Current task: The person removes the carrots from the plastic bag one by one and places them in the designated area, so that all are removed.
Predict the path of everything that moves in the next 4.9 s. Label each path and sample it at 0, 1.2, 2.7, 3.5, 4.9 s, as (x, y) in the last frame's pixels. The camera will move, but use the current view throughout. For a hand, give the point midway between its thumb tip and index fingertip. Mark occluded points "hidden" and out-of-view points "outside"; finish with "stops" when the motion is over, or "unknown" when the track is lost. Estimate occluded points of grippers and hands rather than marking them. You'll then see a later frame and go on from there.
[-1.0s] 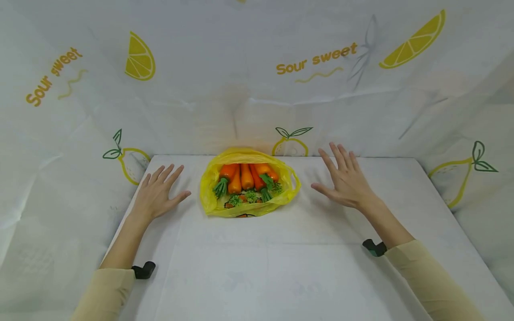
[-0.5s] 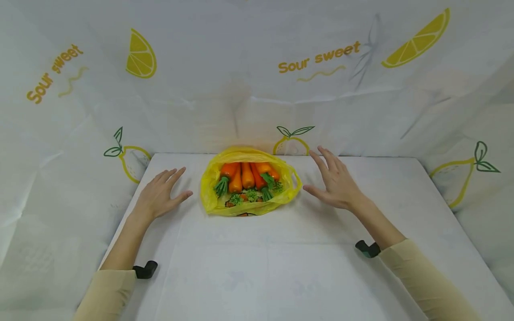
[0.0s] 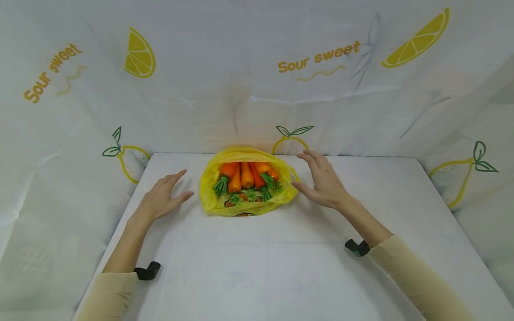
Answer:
small carrot with broad leaves: (263, 168) (263, 168) (262, 168) (266, 172) (298, 159)
left hand: (193, 182) (206, 192) stops
right hand: (302, 170) (273, 174) (269, 172) (277, 177) (313, 167)

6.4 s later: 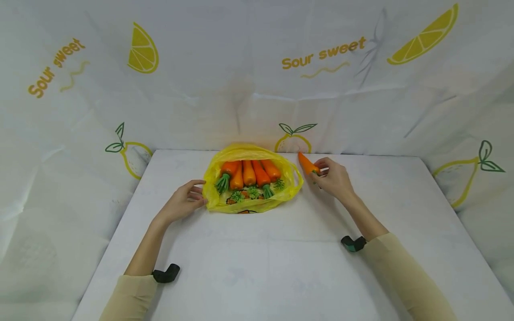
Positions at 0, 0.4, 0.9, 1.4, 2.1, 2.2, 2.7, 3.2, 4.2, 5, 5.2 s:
small carrot with broad leaves: (308, 166) (306, 168) (306, 168) (305, 169) (298, 159) stops
right hand: (319, 170) (318, 172) (317, 174) (317, 174) (309, 168) (306, 168) (291, 172) (283, 172) (278, 170) stops

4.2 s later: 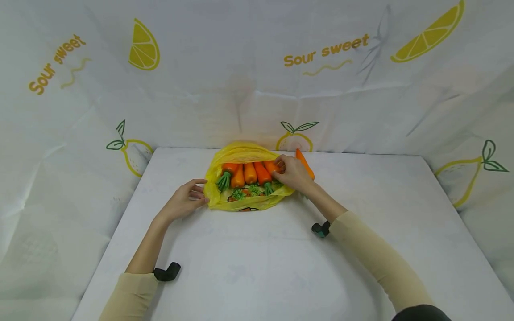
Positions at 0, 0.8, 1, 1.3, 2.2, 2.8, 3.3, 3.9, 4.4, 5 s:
long carrot with feathery leaves: (272, 169) (272, 168) (272, 168) (271, 167) (274, 164) (281, 159) (303, 155) (326, 158) (329, 162) (327, 165)
right hand: (279, 169) (280, 169) (280, 169) (279, 170) (287, 170) (298, 164) (320, 162) (342, 164) (344, 167) (341, 170)

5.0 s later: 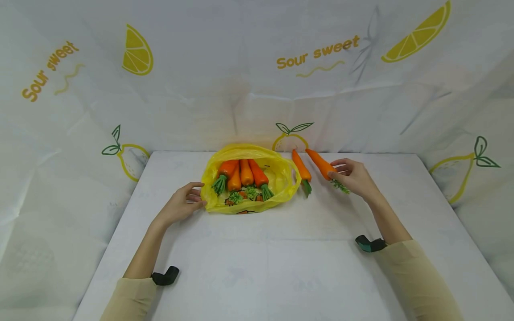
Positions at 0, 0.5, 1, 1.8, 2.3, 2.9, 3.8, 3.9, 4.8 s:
long carrot with feathery leaves: (322, 165) (319, 167) (315, 167) stops
right hand: (336, 169) (333, 171) (328, 172) (329, 172) (329, 169) (323, 165) (300, 166) (296, 167) (274, 175)

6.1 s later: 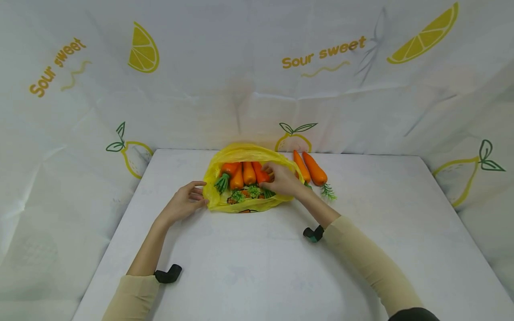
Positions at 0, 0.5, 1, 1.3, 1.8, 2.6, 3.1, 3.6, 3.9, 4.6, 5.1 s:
thick red-orange carrot with green stalks: (262, 175) (263, 174) (262, 175) (262, 173) (262, 170) (265, 173) (268, 175) (270, 179) (276, 180) (295, 170) (316, 164)
right hand: (266, 178) (265, 179) (267, 177) (268, 174) (268, 171) (272, 174) (275, 178) (280, 185) (286, 185) (308, 177) (329, 167)

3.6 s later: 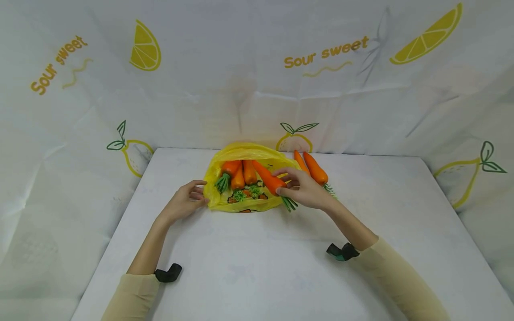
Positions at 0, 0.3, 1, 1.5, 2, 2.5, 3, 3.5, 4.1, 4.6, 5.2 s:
thick red-orange carrot with green stalks: (271, 179) (277, 180) (297, 170) (318, 165) (331, 163) (337, 165) (337, 168) stops
right hand: (281, 184) (287, 185) (309, 177) (330, 167) (341, 165) (347, 166) (346, 168) (343, 171) (343, 174) (344, 174) (345, 170)

